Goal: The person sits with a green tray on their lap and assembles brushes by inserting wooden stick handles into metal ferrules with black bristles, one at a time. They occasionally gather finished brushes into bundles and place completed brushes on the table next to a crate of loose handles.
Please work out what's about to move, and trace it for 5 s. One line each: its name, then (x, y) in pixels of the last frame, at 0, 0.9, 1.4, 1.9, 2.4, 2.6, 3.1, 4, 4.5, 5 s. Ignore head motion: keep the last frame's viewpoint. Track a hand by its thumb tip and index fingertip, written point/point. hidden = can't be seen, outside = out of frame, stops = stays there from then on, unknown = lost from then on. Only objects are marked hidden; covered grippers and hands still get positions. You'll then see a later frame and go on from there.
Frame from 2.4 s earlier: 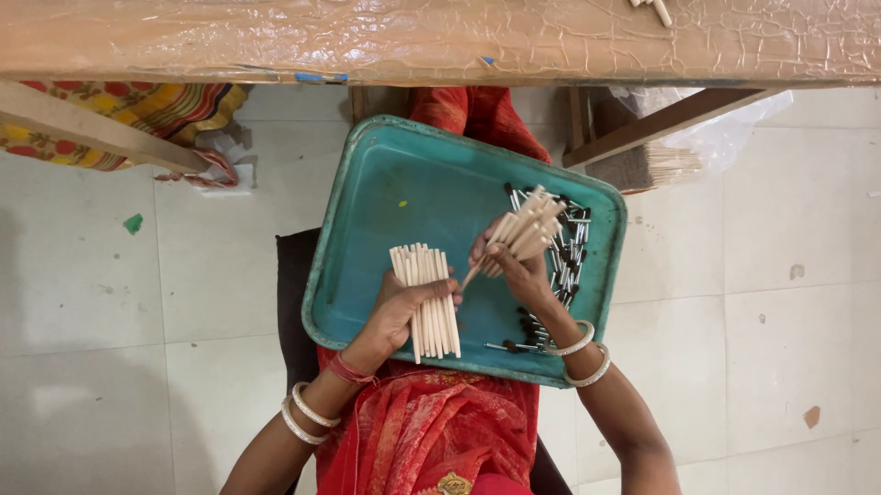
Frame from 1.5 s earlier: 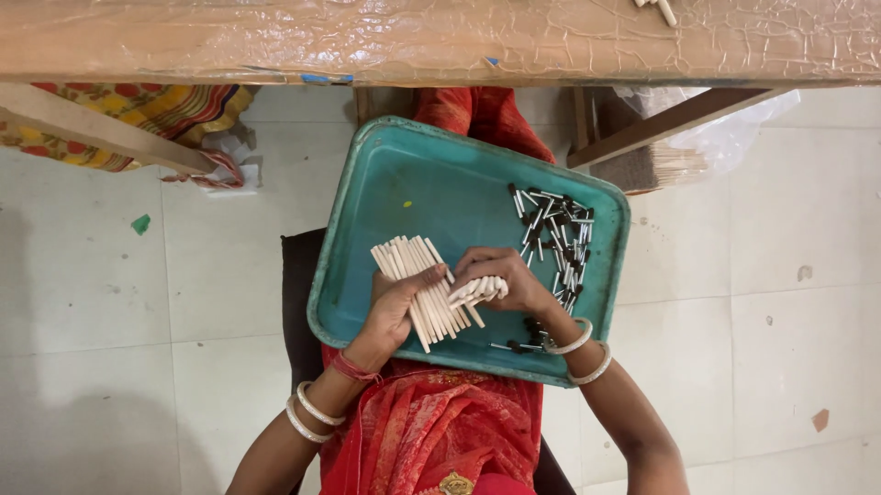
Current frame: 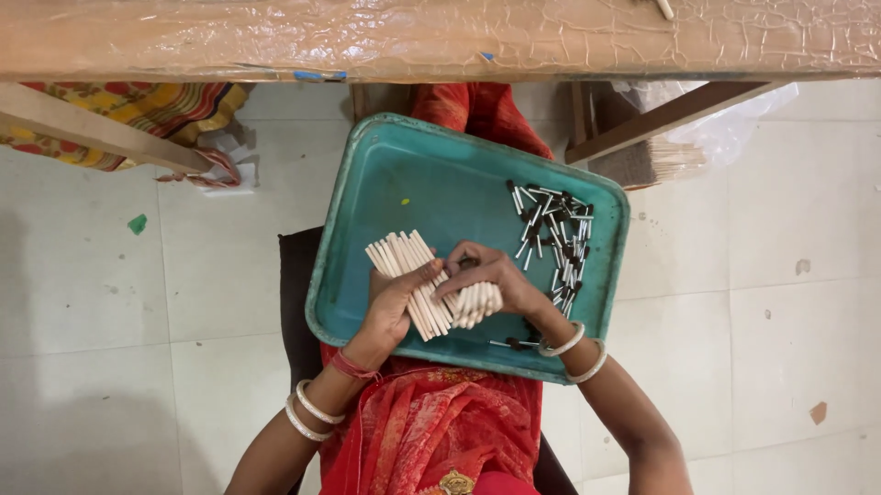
thick bundle of wooden handles: (475, 297) (500, 234) (539, 235) (481, 305) (524, 264) (538, 239) (491, 243) (514, 260) (503, 257) (572, 245)
flat bunch of wooden handles: (413, 283) (433, 300) (426, 290) (419, 285) (415, 287) (423, 288) (434, 296) (416, 289) (404, 280) (416, 280)
single wooden handle: hidden hidden hidden hidden hidden hidden hidden (471, 301) (490, 318) (490, 318)
left hand: (433, 266)/(429, 252) (460, 289)/(459, 274) (441, 279)/(449, 258) (437, 270)/(436, 255) (429, 270)/(440, 253) (445, 277)/(453, 257) (462, 288)/(461, 279) (434, 268)/(437, 255) (419, 259)/(421, 246) (434, 263)/(439, 249)
right hand: (461, 315)/(442, 291) (471, 258)/(478, 235) (493, 237)/(497, 229) (464, 317)/(447, 290) (479, 288)/(484, 269) (495, 247)/(504, 236) (463, 269)/(468, 235) (471, 264)/(480, 253) (492, 272)/(501, 246) (537, 249)/(552, 232)

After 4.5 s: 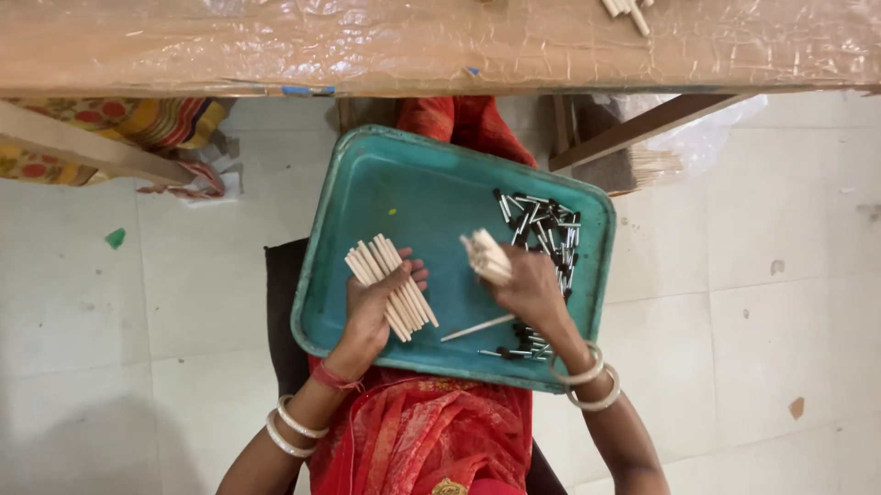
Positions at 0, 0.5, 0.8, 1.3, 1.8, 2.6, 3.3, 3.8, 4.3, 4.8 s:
thick bundle of wooden handles: (489, 260) (555, 246) (495, 224) (573, 260) (500, 261) (476, 262) (475, 317) (498, 240) (484, 250) (504, 263)
flat bunch of wooden handles: (391, 286) (403, 285) (422, 298) (411, 292) (405, 285) (399, 278) (413, 289) (423, 292) (418, 299) (406, 283)
single wooden handle: (478, 327) (478, 327) (478, 327) (478, 327) (478, 327) (474, 306) hidden hidden hidden hidden
left hand: (405, 265)/(407, 251) (421, 267)/(425, 253) (441, 283)/(447, 272) (426, 277)/(432, 260) (416, 271)/(423, 254) (412, 260)/(410, 244) (431, 272)/(437, 263) (442, 281)/(448, 267) (446, 286)/(450, 278) (416, 263)/(429, 251)
right hand: (478, 275)/(486, 249) (521, 251)/(536, 234) (468, 222)/(481, 206) (523, 269)/(537, 256) (490, 290)/(503, 276) (479, 285)/(483, 271) (450, 317)/(450, 302) (469, 251)/(471, 238) (463, 266)/(467, 237) (458, 268)/(471, 251)

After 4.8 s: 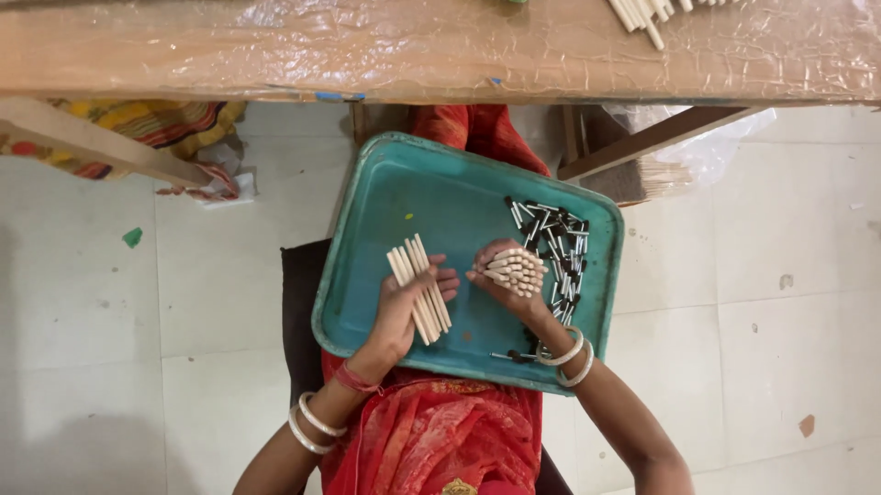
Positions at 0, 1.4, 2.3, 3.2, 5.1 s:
thick bundle of wooden handles: (515, 271) (478, 260) (492, 247) (491, 260) (491, 268)
flat bunch of wooden handles: (418, 289) (440, 312) (431, 294) (445, 310) hidden
left hand: (428, 269)/(441, 258) (464, 302)/(470, 303) (438, 278)/(449, 265) (460, 293)/(470, 303) (404, 263)/(402, 237)
right hand: (469, 275)/(483, 259) (455, 292)/(459, 266) (468, 268)/(472, 256) (461, 285)/(471, 257) (475, 273)/(480, 245)

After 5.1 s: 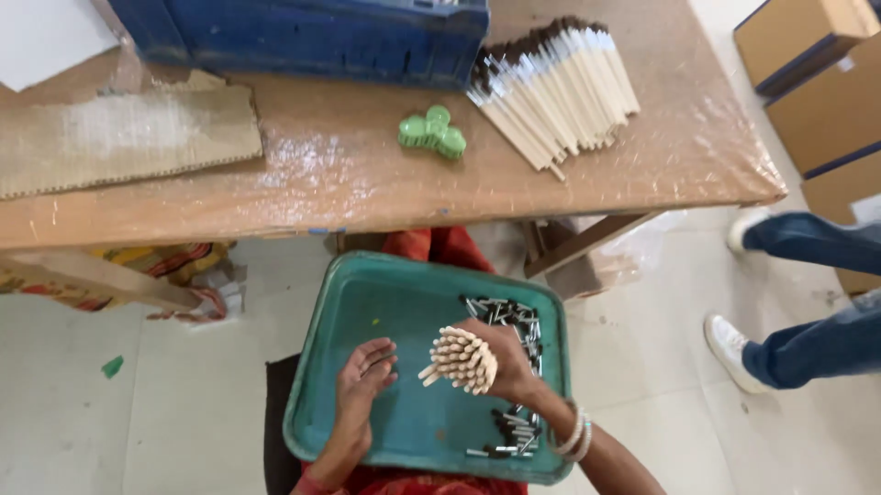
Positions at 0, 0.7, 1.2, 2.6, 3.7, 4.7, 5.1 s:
thick bundle of wooden handles: (461, 360) (377, 126) (369, 159) (376, 150) (396, 169) (338, 126) (336, 126)
left hand: (386, 364)/(384, 340) (383, 163)/(298, 60) (406, 172)/(383, 145) (411, 176)/(397, 131) (421, 203)/(404, 138) (375, 150)/(345, 111) (365, 160)/(337, 127)
right hand: (448, 366)/(450, 340) (331, 132)/(342, 126) (377, 127)/(389, 131) (336, 161)/(354, 19) (352, 172)/(340, 127) (290, 133)/(292, 101) (296, 141)/(287, 116)

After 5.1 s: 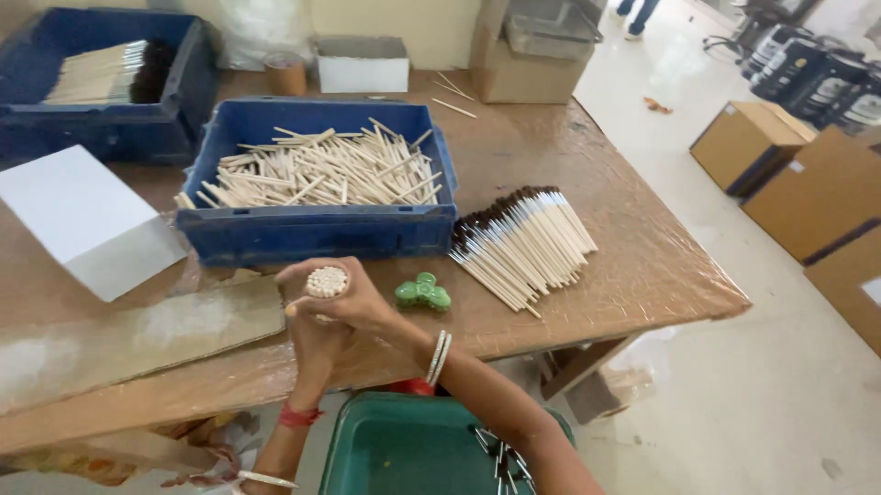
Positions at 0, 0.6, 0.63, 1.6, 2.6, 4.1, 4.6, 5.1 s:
thick bundle of wooden handles: (326, 289) (336, 287) (339, 287) (350, 311) (156, 182) (127, 201) (144, 200) (200, 261)
white cardboard box: (90, 220) (90, 220) (90, 220) (89, 226) (40, 204) outside outside (75, 217)
left hand: (352, 309)/(331, 286) (352, 310)/(337, 288) (355, 311)/(340, 291) (169, 249)/(89, 211) (123, 238)/(28, 223) (3, 276)/outside (44, 258)/outside (135, 292)/(67, 293)
right hand: (293, 307)/(289, 290) (309, 290)/(304, 284) (310, 289)/(305, 285) (331, 293)/(327, 289) (126, 150)/(122, 141) (94, 173)/(87, 166) (118, 166)/(115, 158) (169, 245)/(165, 239)

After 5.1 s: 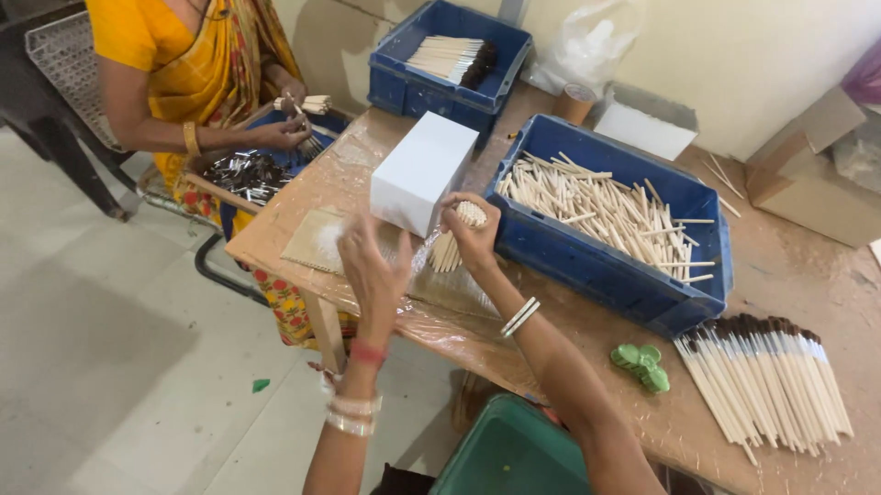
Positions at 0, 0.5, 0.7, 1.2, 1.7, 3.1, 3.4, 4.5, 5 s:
thick bundle of wooden handles: (458, 235) (469, 245) (447, 259) (563, 476) outside outside outside hidden hidden
left hand: (408, 239)/(372, 220) (422, 308)/(419, 305) (416, 308)/(411, 299) (508, 461)/(519, 451) outside outside outside unknown
right hand: (444, 212)/(444, 207) (454, 217)/(453, 214) (436, 232)/(437, 224) outside outside outside outside unknown

